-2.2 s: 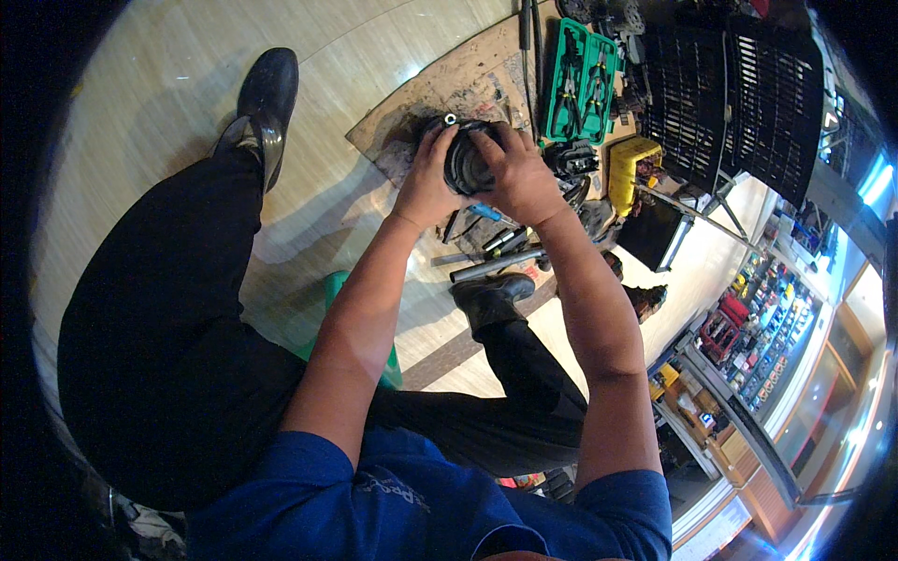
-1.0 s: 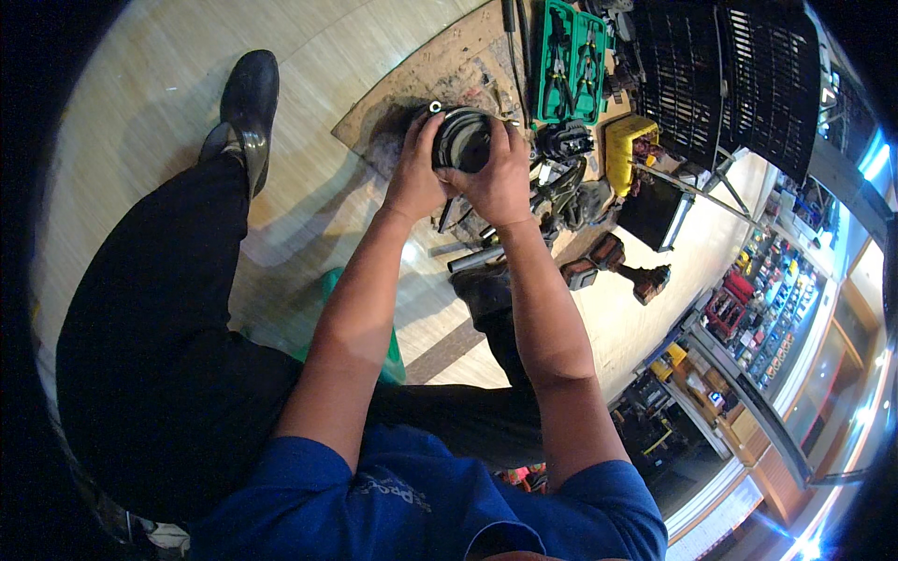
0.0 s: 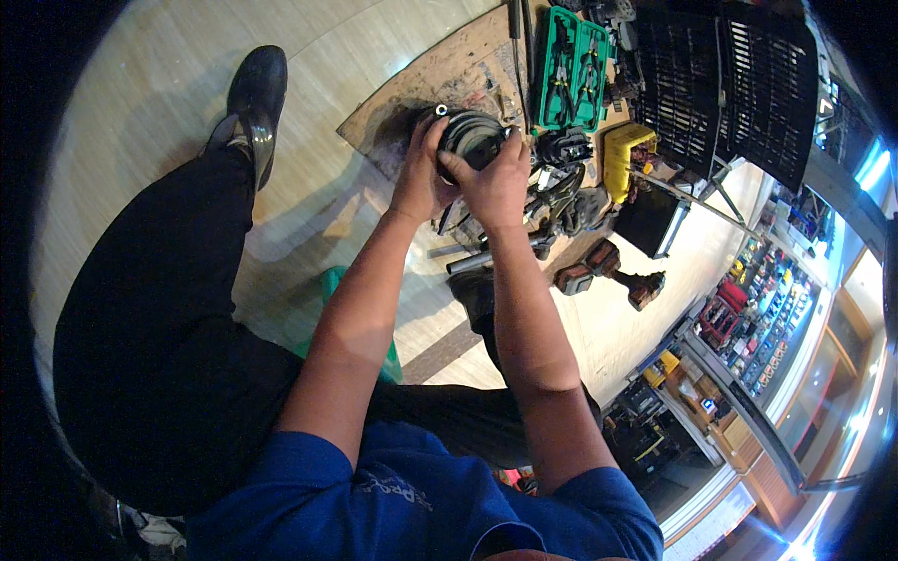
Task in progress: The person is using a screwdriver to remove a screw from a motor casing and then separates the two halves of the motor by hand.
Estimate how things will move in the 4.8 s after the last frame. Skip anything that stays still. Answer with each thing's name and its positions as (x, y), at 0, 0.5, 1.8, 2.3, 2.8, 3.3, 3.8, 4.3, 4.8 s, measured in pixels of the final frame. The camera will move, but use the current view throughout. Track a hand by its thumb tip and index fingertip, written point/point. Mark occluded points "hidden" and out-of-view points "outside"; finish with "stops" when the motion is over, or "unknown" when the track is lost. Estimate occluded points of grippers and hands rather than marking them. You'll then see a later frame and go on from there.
right hand: (446, 162)/(508, 132) (453, 171)/(509, 122) (452, 165)/(502, 137) (452, 170)/(500, 137) stops

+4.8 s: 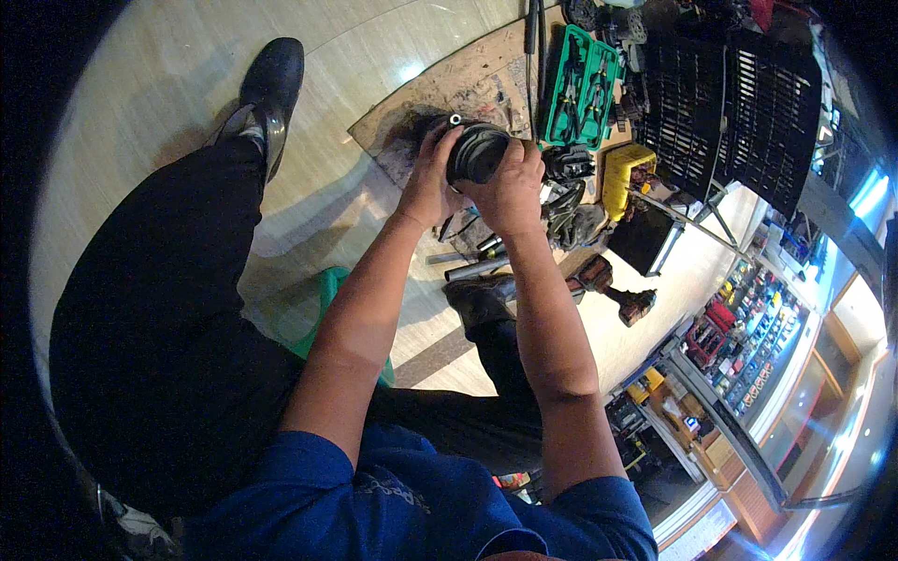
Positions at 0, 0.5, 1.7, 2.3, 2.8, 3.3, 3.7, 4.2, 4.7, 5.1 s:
right hand: (463, 184)/(511, 138) (458, 187)/(506, 127) (463, 186)/(495, 121) (457, 186)/(504, 127) (457, 187)/(503, 130) (460, 187)/(503, 125) (459, 190)/(500, 126) (466, 192)/(494, 125) stops

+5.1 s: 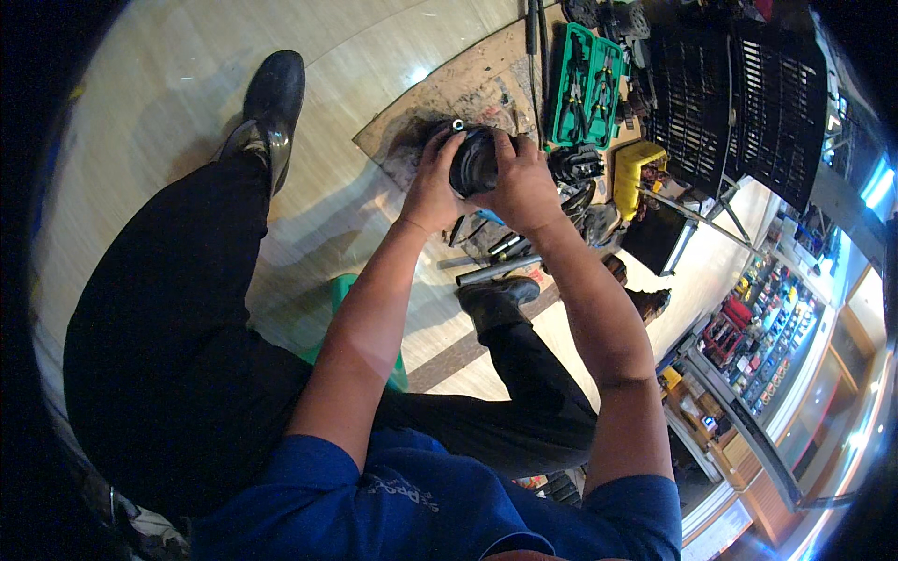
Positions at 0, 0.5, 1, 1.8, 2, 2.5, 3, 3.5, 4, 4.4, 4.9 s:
round metal clutch plate: (484, 163) (526, 168) (514, 261) (528, 323) (532, 346) (539, 346) (532, 315) (524, 299) (521, 323) (516, 317) (511, 319)
left hand: (481, 199)/(461, 132) (484, 199)/(465, 131) (479, 198)/(460, 128) (522, 188)/(531, 88) (631, 227)/(726, 119) (553, 262)/(677, 191) (530, 281)/(636, 214) (524, 271)/(622, 201) (519, 267)/(619, 202) (523, 271)/(626, 205) (524, 272)/(628, 201)
right hand: (480, 203)/(498, 132) (507, 203)/(547, 135) (557, 281)/(509, 233) (560, 343)/(539, 298) (565, 351)/(548, 327) (569, 343)/(560, 328) (560, 312)/(556, 298) (550, 299)/(548, 280) (557, 320)/(542, 299) (548, 306)/(536, 302) (549, 312)/(531, 296)

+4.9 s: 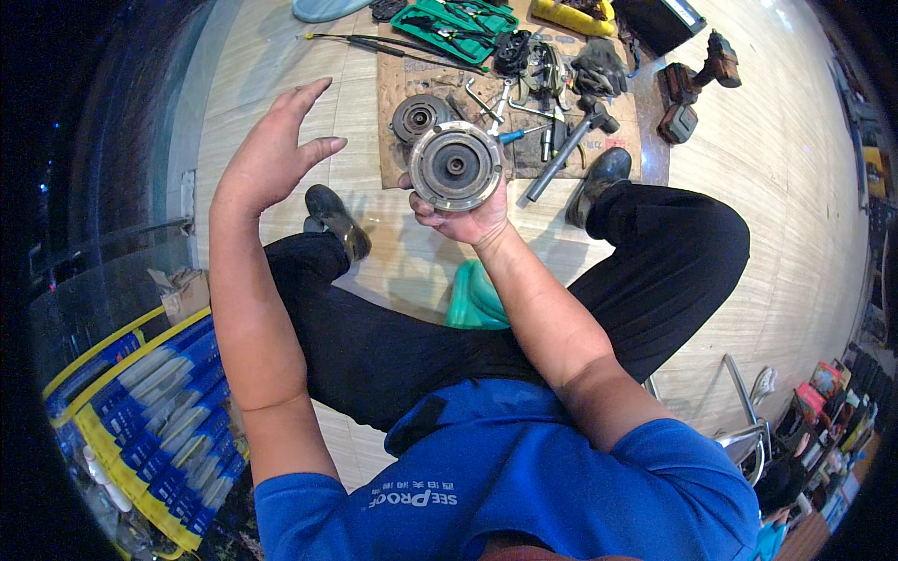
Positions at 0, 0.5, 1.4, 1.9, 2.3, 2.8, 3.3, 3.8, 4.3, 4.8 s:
right hand: (499, 134)/(421, 140) (500, 134)/(417, 142) (480, 142)/(422, 143) (480, 143)/(423, 147) (481, 142)/(426, 146) (479, 140)/(422, 144) (502, 139)/(440, 141) (496, 142)/(437, 143) (495, 142)/(434, 147) (491, 143)/(432, 149)

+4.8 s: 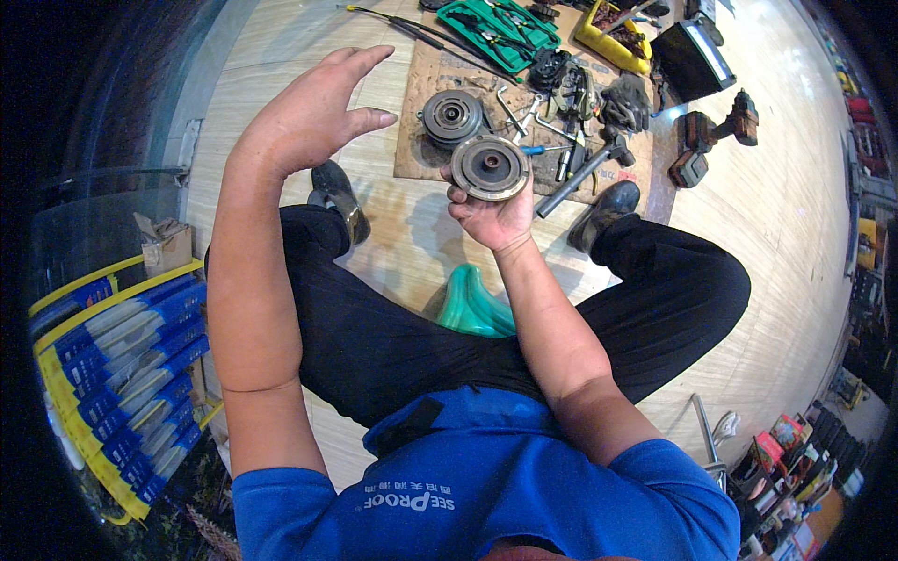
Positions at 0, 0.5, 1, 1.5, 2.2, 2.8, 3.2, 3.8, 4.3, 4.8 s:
right hand: (525, 153)/(467, 146) (535, 153)/(459, 149) (537, 154)/(466, 146) (530, 153)/(450, 153) (520, 150)/(451, 147) stops

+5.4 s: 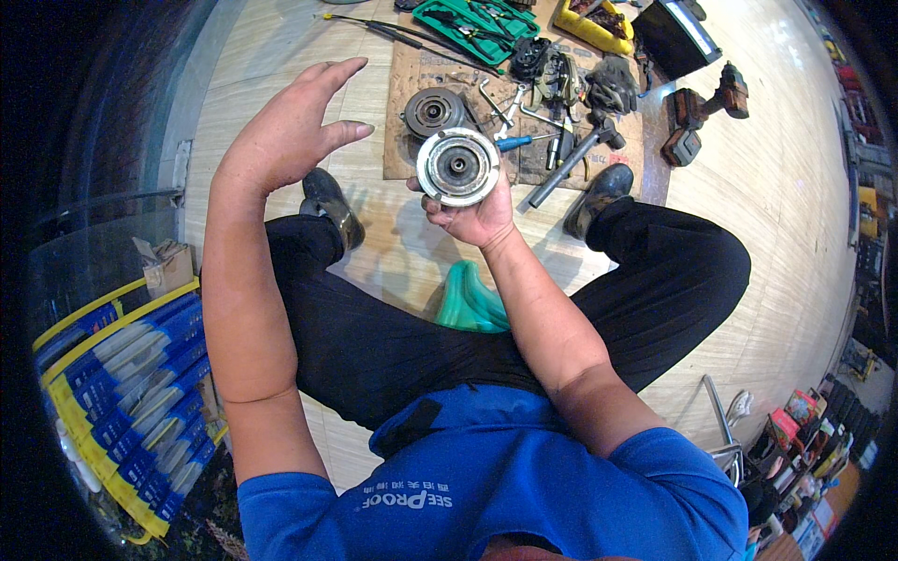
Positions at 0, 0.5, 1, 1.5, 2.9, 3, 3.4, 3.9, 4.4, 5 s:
round metal clutch plate: (457, 167) (455, 166) (456, 168) (455, 167) (427, 176) (428, 176) (422, 160) (402, 60) (424, 73) (424, 70)
left hand: (359, 127)/(361, 58) (358, 129)/(363, 58) (359, 128)/(363, 59) (360, 129)/(365, 60) (418, 225)/(419, 135) (419, 227)/(418, 137) (418, 202)/(405, 119) (412, 85)/(371, 49) (432, 89)/(405, 51) (406, 122)/(392, 129)
right hand: (492, 142)/(429, 145) (487, 143)/(429, 143) (494, 141)/(427, 145) (485, 146)/(428, 146) (451, 157)/(405, 159) (449, 158)/(404, 159) (444, 157)/(397, 155) (436, 193)/(422, 205) (460, 194)/(446, 202) (446, 188)/(439, 191)

